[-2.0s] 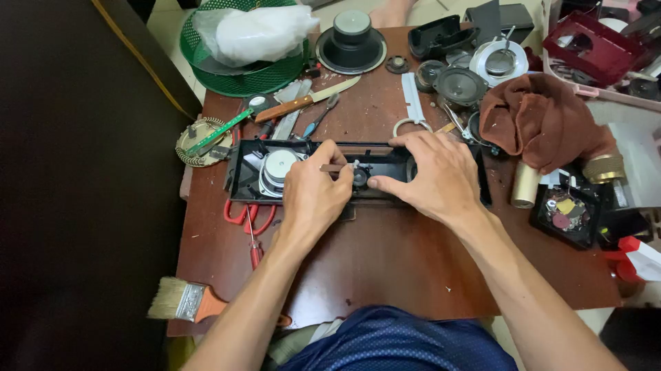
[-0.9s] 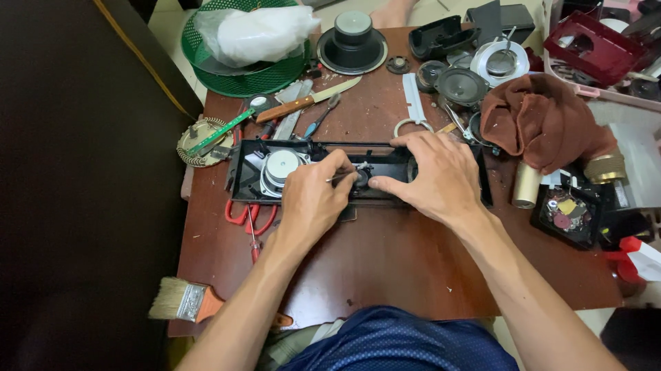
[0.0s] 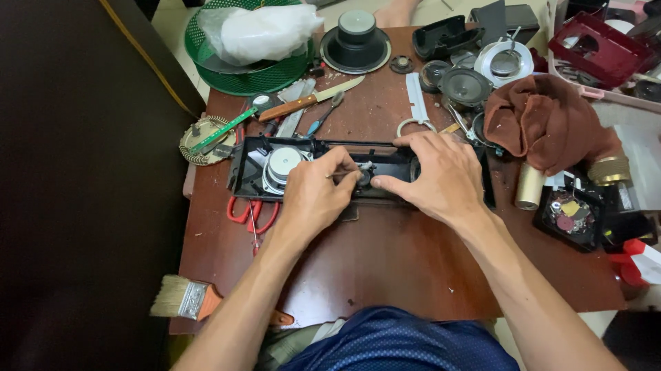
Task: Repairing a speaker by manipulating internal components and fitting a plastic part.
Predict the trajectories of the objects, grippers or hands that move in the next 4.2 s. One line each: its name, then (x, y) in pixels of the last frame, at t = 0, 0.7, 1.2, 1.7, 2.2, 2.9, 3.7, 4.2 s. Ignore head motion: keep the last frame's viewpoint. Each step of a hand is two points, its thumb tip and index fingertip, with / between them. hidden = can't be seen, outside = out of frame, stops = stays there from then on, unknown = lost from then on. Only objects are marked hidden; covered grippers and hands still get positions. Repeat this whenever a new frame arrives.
small pale gray fragment: (367, 166) (367, 171) (371, 173) (369, 170) (369, 181) (383, 177) (387, 175) (391, 174)
left hand: (356, 176)/(353, 174) (353, 175)/(351, 173) (358, 175)/(356, 170) (359, 176)/(358, 173) (356, 178)/(357, 177) (364, 178)/(364, 172) (361, 173)/(368, 159) (358, 173)/(366, 166)
right hand: (377, 182)/(395, 144) (380, 181)/(394, 144) (385, 183)/(395, 144) (387, 180)/(394, 144) (388, 181)/(394, 144) (382, 187)/(385, 167) (390, 181)/(390, 174) (393, 176)/(392, 171)

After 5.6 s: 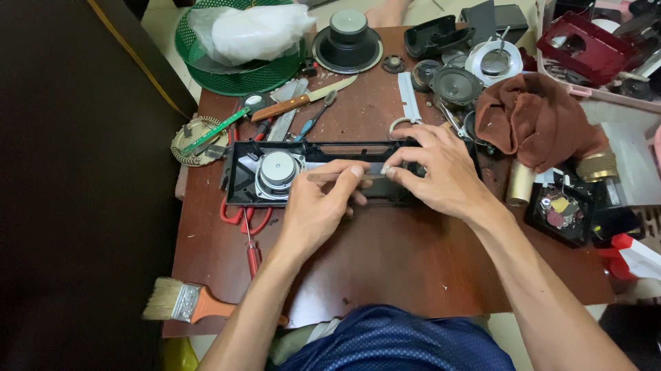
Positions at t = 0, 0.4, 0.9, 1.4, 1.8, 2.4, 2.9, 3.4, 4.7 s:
black speaker housing: (353, 175) (353, 175) (353, 175) (353, 175) (354, 172) (359, 169) (358, 170) (366, 160) (367, 161)
metal tweezers: (342, 177) (339, 178) (340, 176) (342, 177) (348, 191) (361, 202) (371, 224) (318, 216) (357, 209)
small pale gray fragment: (384, 171) (389, 172) (387, 170) (386, 173) (387, 180) (388, 190) (389, 199) (331, 188) (382, 197)
left hand: (356, 172)/(371, 167) (362, 176)/(365, 166) (364, 176)/(367, 166) (363, 172)/(365, 164) (361, 190)/(355, 190) (370, 196)/(364, 196) (388, 214)/(381, 217) (328, 204)/(325, 212) (370, 204)/(364, 211)
right hand: (390, 173)/(389, 171) (394, 174)/(393, 173) (392, 173)/(389, 170) (390, 174)/(387, 171) (387, 212)/(391, 131) (385, 216)/(398, 138) (381, 216)/(400, 140) (377, 204)/(407, 150) (374, 197)/(412, 147)

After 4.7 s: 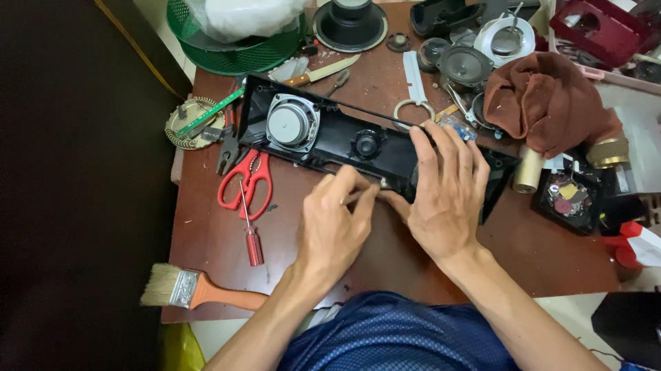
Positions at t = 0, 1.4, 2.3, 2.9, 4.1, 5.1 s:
black speaker housing: (369, 143) (372, 139) (368, 143) (367, 144) (376, 171) (374, 164)
metal tweezers: (357, 195) (388, 193) (373, 172) (390, 177) (369, 146) (350, 137)
small pale gray fragment: (384, 182) (405, 177) (395, 169) hidden hidden hidden
left hand: (371, 189)/(364, 197) (397, 190)/(391, 190) (390, 172)/(378, 165) (400, 169)/(392, 173) (374, 158)/(369, 152) (371, 137)/(363, 135)
right hand: (375, 182)/(416, 129) (409, 191)/(425, 112) (392, 193)/(420, 116) (399, 189)/(417, 108) (400, 181)/(410, 125) (387, 158)/(389, 136)

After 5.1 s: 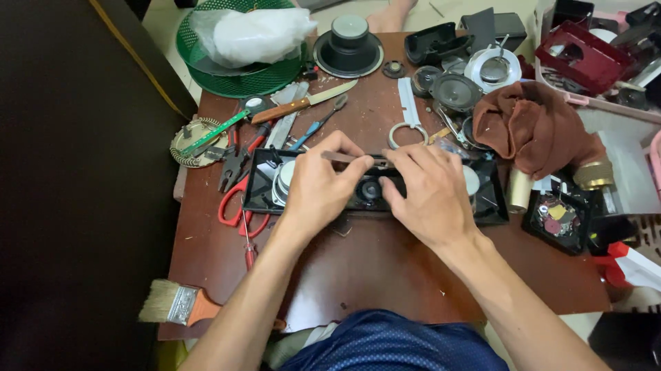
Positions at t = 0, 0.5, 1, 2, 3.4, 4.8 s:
black speaker housing: (372, 184) (373, 187) (372, 188) (373, 188) (372, 186) (380, 152)
metal tweezers: (349, 159) (338, 165) (337, 164) (340, 167) (335, 165) (247, 179)
small pale gray fragment: hidden (386, 174) (387, 173) (389, 180) hidden (302, 203)
left hand: (369, 159)/(362, 157) (361, 170)/(355, 162) (361, 171)/(355, 162) (363, 177)/(358, 169) (357, 170)/(348, 175) (288, 149)/(282, 152)
right hand: (384, 179)/(386, 158) (387, 176)/(387, 172) (384, 176)/(388, 172) (380, 183)/(390, 177) (369, 204)/(407, 145) (406, 194)/(423, 147)

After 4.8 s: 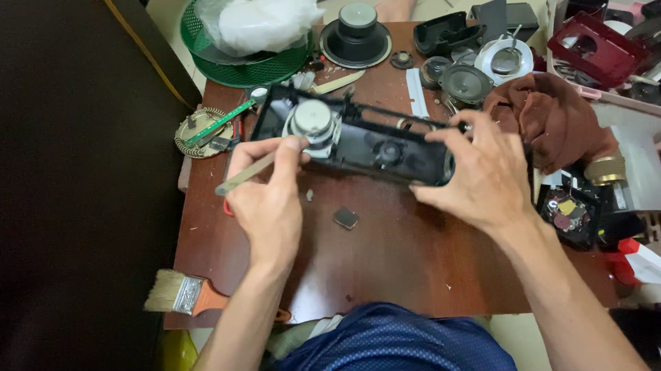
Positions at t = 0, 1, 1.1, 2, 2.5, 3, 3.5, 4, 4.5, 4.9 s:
black speaker housing: (388, 144) (378, 118) (378, 121) (381, 130) stops
metal tweezers: (254, 170) (300, 188) (301, 187) (356, 167) (356, 167) (356, 167) (351, 179) (337, 187) (333, 180) (350, 184)
white plastic strip: (416, 92) (416, 92) (416, 92) (408, 74) (408, 76) (384, 163) (394, 198) (395, 196) (380, 211) (380, 214)
small pale gray fragment: (310, 195) (341, 176) (341, 176) (380, 181) stops
small dark rectangular block: (346, 217) (346, 217) (346, 217) (346, 217) (346, 217) (346, 217) (346, 217) (353, 220) (350, 164) (358, 171)
left hand: (296, 139)/(289, 142) (326, 178)/(323, 178) (327, 177)/(324, 177) (335, 169)/(331, 174) (346, 178)/(350, 174) (341, 180)/(348, 175) (337, 177)/(341, 175) (338, 199)/(340, 200) (335, 185)/(341, 170) (349, 186)/(351, 178)
right hand: (414, 188)/(433, 140) (398, 159)/(396, 138) (395, 167)/(394, 146) (400, 85)/(403, 93) (410, 91)/(404, 91) (396, 195)/(394, 189) (416, 222)/(411, 212) (419, 215)/(414, 210) (409, 216)/(403, 213) (403, 218)/(399, 210)

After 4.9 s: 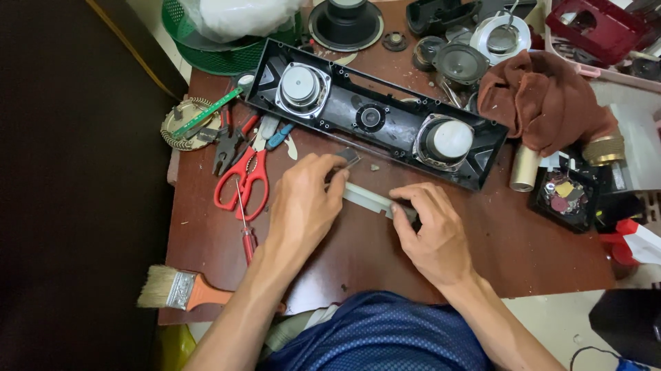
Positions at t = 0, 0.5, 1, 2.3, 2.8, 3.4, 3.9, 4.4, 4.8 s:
metal tweezers: (342, 170) (358, 175) (342, 172) hidden hidden hidden (325, 172) (342, 174) hidden
white plastic strip: (372, 200) (389, 206) (374, 190) (372, 188) (354, 174) (353, 172) (355, 173) (363, 171) (362, 171)
small pale gray fragment: (374, 167) (374, 167) (357, 162) hidden hidden hidden (333, 161) hidden hidden
left hand: (341, 173)/(344, 165) (360, 182)/(363, 174) (340, 180)/(340, 175) (350, 201)/(352, 197) (323, 184)/(325, 178) (342, 195)/(346, 188) (323, 180)/(328, 173) (336, 188)/(339, 180) (335, 175)/(337, 168)
right hand: (397, 204)/(393, 196) (398, 219)/(406, 196) (397, 208)/(402, 202) (393, 203)/(395, 200) (376, 187)/(380, 185) (375, 186)/(379, 182) (381, 186)/(380, 181) (376, 191)/(376, 188) (376, 191)/(377, 188)

